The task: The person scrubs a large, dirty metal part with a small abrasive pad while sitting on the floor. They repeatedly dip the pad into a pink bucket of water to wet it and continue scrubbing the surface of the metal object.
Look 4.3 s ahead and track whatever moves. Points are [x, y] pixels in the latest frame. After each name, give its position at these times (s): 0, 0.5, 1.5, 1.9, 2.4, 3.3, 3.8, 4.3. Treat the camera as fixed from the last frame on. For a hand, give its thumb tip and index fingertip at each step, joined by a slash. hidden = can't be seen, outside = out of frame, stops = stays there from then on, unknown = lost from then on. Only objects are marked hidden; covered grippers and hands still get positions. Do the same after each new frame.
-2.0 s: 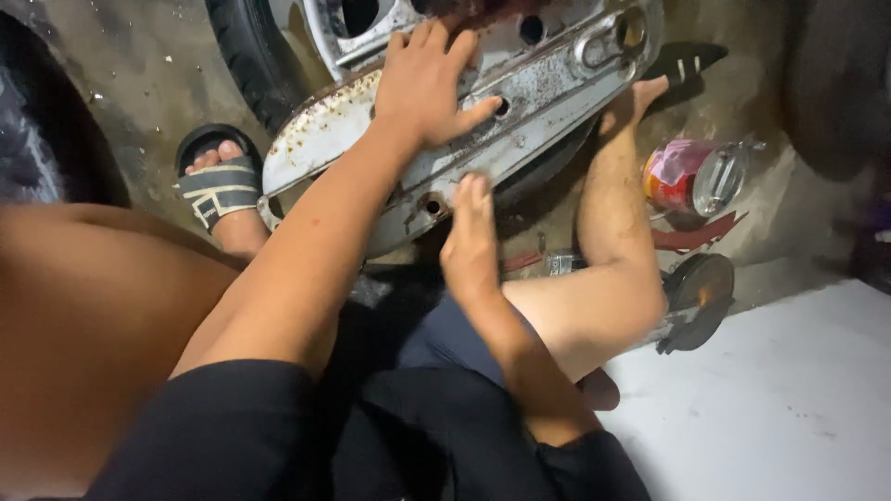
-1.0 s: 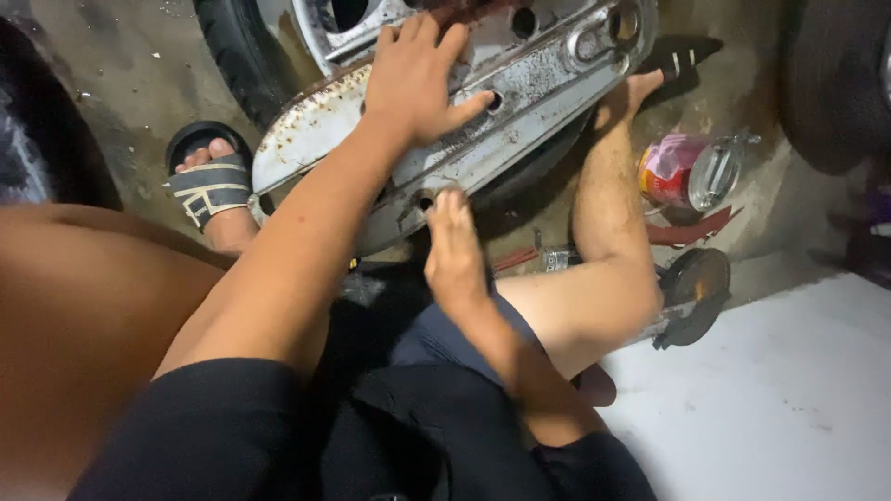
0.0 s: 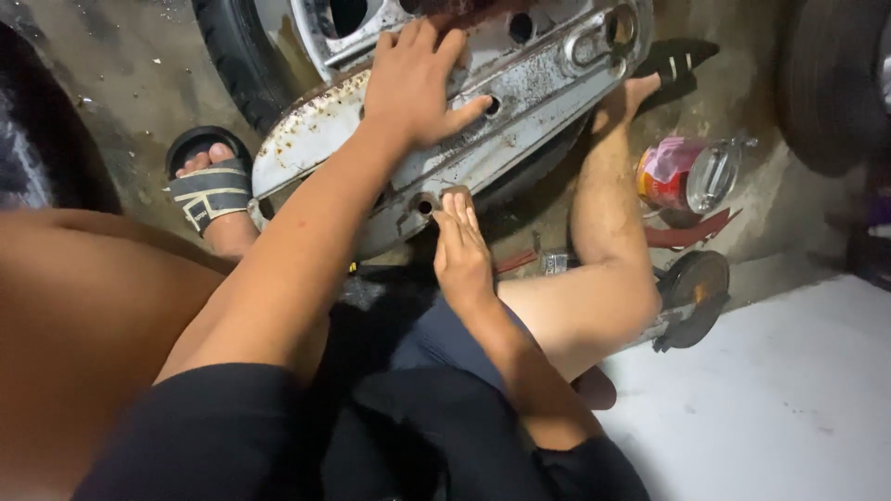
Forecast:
small brown abrasive pad: [455, 195] [450, 190] [429, 185] [572, 93] [411, 205] [484, 157] [432, 191] [430, 190]
right hand: [454, 218]/[449, 198] [455, 219]/[449, 187] [433, 215]/[423, 198] [558, 116]/[556, 101] [421, 232]/[406, 219] [478, 191]/[466, 177] [437, 225]/[421, 210] [434, 222]/[421, 211]

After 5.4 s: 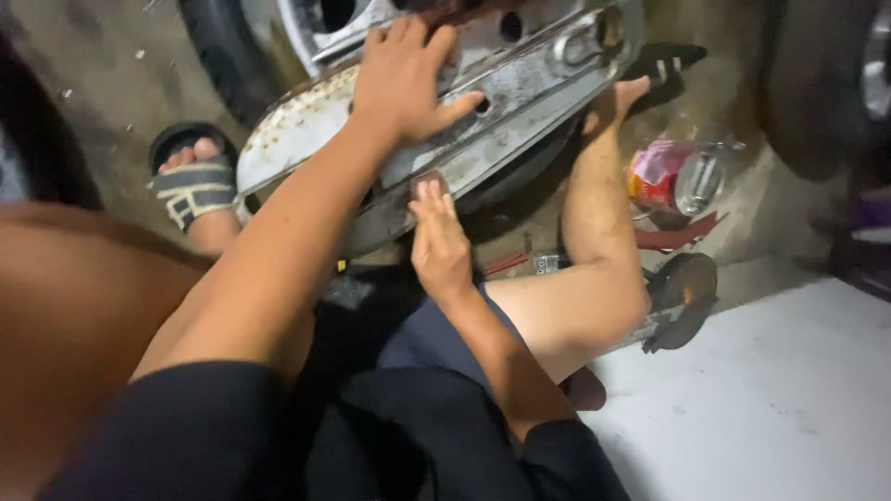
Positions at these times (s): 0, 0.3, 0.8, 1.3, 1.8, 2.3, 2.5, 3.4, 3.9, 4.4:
small brown abrasive pad: [427, 182] [413, 201] [420, 199] [434, 193] [502, 161] [511, 154] [523, 147] [459, 190] [441, 194] [431, 203]
large rusty silver metal cover: [445, 125] [451, 126] [453, 125] [450, 129] [451, 125] [452, 128] [463, 120] [464, 124] [465, 122] [461, 129]
left hand: [479, 96]/[444, 63] [484, 100]/[450, 58] [484, 96]/[450, 61] [488, 97]/[451, 61] [485, 101]/[448, 68] [501, 118]/[468, 38] [511, 116]/[489, 34] [460, 125]/[465, 48] [463, 124]/[469, 48] [458, 128]/[464, 53]
right hand: [416, 230]/[408, 207] [416, 246]/[403, 229] [422, 235]/[407, 224] [424, 232]/[415, 210] [489, 190]/[485, 172] [497, 181]/[493, 165] [510, 174]/[505, 157] [391, 237]/[451, 185] [388, 245]/[437, 187] [386, 250]/[423, 196]

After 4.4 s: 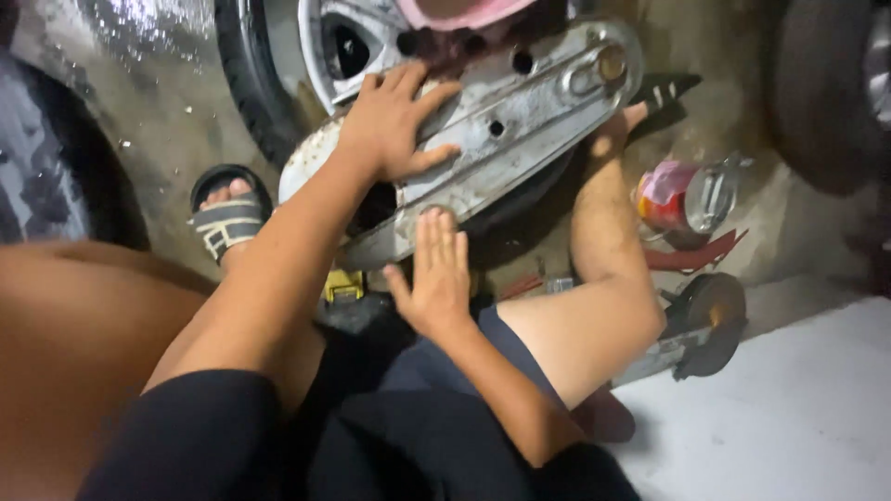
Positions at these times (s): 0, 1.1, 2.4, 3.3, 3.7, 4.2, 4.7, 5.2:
small brown abrasive pad: [437, 217] [455, 196] [468, 193] [445, 201] [435, 204] [436, 208] [518, 151] [513, 162]
left hand: [459, 147]/[461, 81] [460, 144]/[459, 77] outside [461, 202]/[461, 198] [467, 136]/[460, 87] [461, 143]/[459, 94] [459, 141]/[452, 96] [458, 135]/[454, 93]
right hand: [396, 263]/[429, 212] [395, 247]/[432, 202] [410, 243]/[448, 201] [405, 240]/[436, 191] [405, 252]/[433, 204] [393, 253]/[430, 206] [470, 186]/[505, 152] [492, 185]/[509, 154]

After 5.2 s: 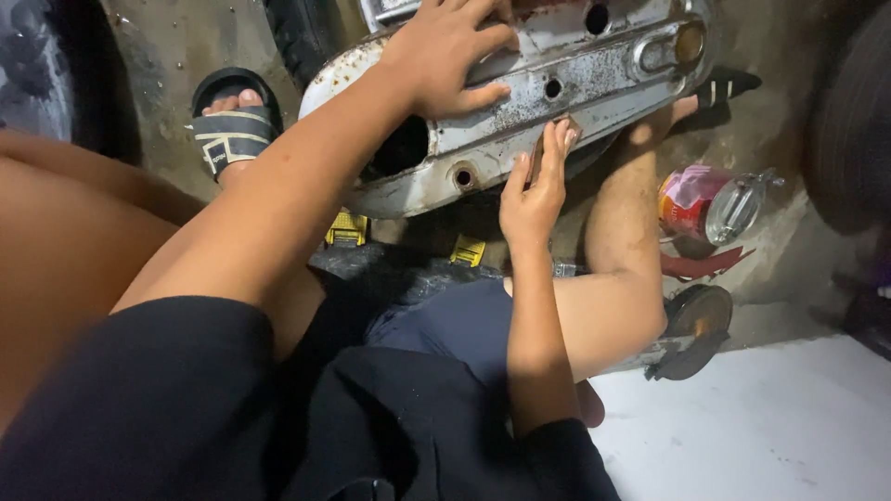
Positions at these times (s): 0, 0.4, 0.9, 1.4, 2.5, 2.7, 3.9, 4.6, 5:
small brown abrasive pad: [554, 136] [517, 155] [494, 168] [489, 180] [507, 166] [509, 163] [478, 161] [511, 152] [520, 141]
right hand: [525, 157]/[551, 127] [487, 192]/[499, 156] [429, 211]/[487, 165] [426, 214]/[485, 171] [438, 199]/[498, 161] [441, 194]/[495, 159] [417, 204]/[468, 160] [427, 185]/[485, 150] [433, 178]/[503, 142]

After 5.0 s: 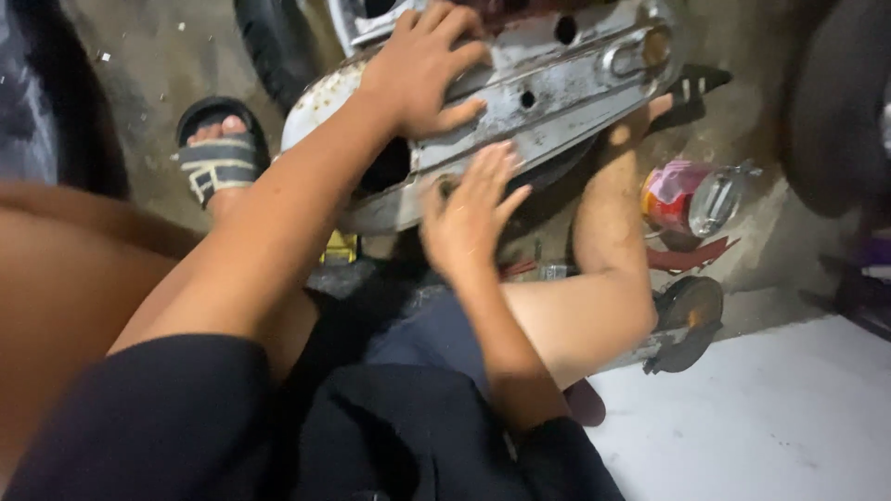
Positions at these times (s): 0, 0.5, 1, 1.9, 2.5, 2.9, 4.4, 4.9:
small brown abrasive pad: [498, 153] [486, 166] [652, 90] [652, 95] [648, 91] [559, 135] [639, 100] [645, 85]
right hand: [417, 194]/[482, 155] [412, 209]/[477, 161] [606, 75]/[658, 78] [580, 79]/[645, 82] [578, 82]/[640, 82] [488, 154]/[556, 123] [578, 103]/[648, 85] [579, 95]/[642, 82]

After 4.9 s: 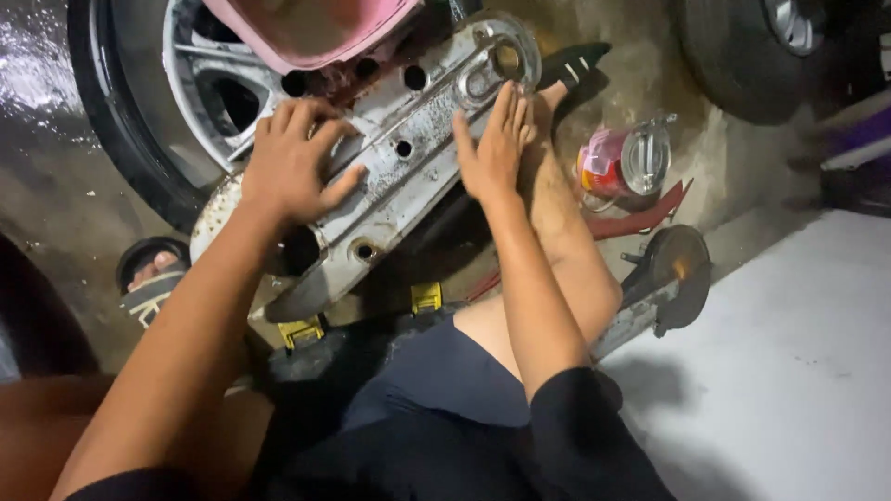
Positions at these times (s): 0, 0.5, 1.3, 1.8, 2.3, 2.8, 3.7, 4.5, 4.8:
small brown abrasive pad: [512, 96] [523, 111] [517, 98] [410, 202] [422, 191] [495, 121] [403, 221] [411, 208] [515, 104]
right hand: [458, 125]/[511, 94] [472, 132]/[521, 97] [482, 110]/[524, 85] [366, 256]/[410, 197] [373, 246]/[421, 188] [451, 134]/[499, 109] [362, 270]/[403, 210] [386, 242]/[413, 196] [477, 109]/[519, 93]

